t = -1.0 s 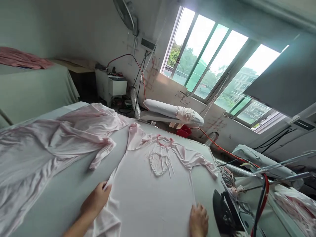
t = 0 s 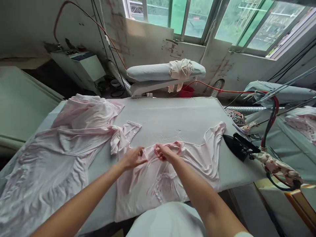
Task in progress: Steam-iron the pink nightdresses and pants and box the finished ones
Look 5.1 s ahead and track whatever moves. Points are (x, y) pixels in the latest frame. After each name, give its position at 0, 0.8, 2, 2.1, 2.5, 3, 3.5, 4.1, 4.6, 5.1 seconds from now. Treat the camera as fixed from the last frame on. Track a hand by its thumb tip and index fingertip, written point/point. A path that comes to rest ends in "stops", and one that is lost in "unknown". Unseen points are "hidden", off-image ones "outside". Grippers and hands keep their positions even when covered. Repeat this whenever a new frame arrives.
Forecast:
black steam iron: (239, 147) (239, 147) (239, 147) (239, 147) (239, 147) (239, 147) (239, 147) (238, 148) (200, 165) (185, 143)
pink nightdress with lace heart: (165, 176) (168, 174) (171, 167) (172, 168) (173, 169) (171, 171) (171, 169) (173, 166) (173, 172) (168, 175)
left hand: (146, 160)/(145, 151) (182, 138)/(180, 141) (184, 145)/(178, 143) (184, 146)/(178, 145) (183, 144)/(179, 143) (183, 142)/(179, 141) (182, 140)/(178, 140) (179, 134)/(177, 137) (180, 134)/(178, 136) (152, 144)/(152, 145)
right hand: (157, 144)/(157, 150) (184, 136)/(182, 135) (219, 177)/(218, 174) (217, 175)/(216, 175) (220, 174)/(221, 168) (213, 147)/(215, 141) (210, 143)/(208, 140) (240, 139)/(239, 139) (196, 156)/(199, 157) (179, 134)/(182, 137)

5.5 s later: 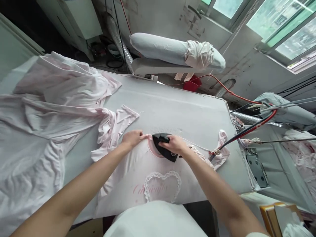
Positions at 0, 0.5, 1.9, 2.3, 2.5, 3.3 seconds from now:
black steam iron: (165, 146) (163, 144) (189, 124) (189, 124) (189, 124) (144, 163)
left hand: (150, 135)/(142, 139) (109, 148)/(103, 154) (130, 166)/(120, 155) (102, 157)/(95, 151) (109, 164)/(111, 158) (133, 139)/(132, 136)
right hand: (157, 146)/(162, 146) (151, 132)/(160, 138) (148, 155)/(147, 153) (145, 164)/(140, 151) (172, 125)/(174, 117) (124, 169)/(134, 164)

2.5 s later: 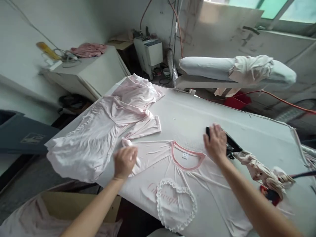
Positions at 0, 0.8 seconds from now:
black steam iron: (223, 143) (164, 165)
pink nightdress with lace heart: (175, 188) (170, 180)
left hand: (139, 151)/(142, 148) (161, 138)/(161, 135)
right hand: (200, 136)/(204, 128) (148, 160)/(155, 160)

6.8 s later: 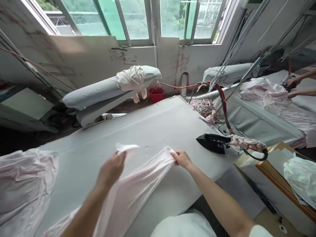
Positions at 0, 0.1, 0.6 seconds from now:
pink nightdress with lace heart: (128, 194) (128, 188) (154, 187)
left hand: (131, 149)/(133, 155) (157, 148)/(159, 145) (174, 153)/(172, 151)
right hand: (171, 153)/(174, 159) (175, 146)/(177, 155) (185, 162)/(187, 166)

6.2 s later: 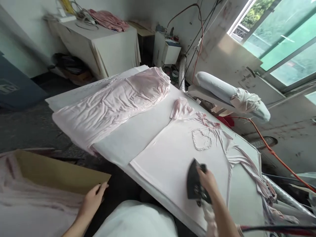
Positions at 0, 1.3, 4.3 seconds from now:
black steam iron: (197, 182) (261, 222) (261, 222)
pink nightdress with lace heart: (190, 158) (178, 181) (193, 169)
left hand: (106, 182)/(108, 188) (139, 155)/(138, 153) (193, 161)/(191, 159)
right hand: (197, 167)/(197, 177) (204, 229)/(200, 224) (197, 187)/(205, 184)

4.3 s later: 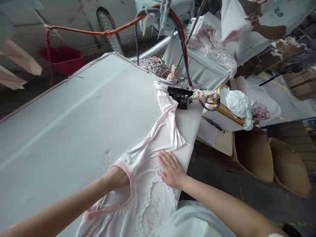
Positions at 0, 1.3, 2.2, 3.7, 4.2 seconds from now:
black steam iron: (179, 97) (180, 100) (129, 165) (102, 161) (70, 168)
pink nightdress with lace heart: (141, 181) (143, 195) (144, 215) (141, 221) outside
left hand: (131, 169)/(129, 168) (129, 164)/(116, 160) (76, 234)/(78, 226) (111, 229)/(114, 215) (118, 226)/(119, 226)
right hand: (160, 172)/(157, 157) (179, 96)/(181, 97) (105, 170)/(116, 160) (77, 157)/(92, 144) unknown

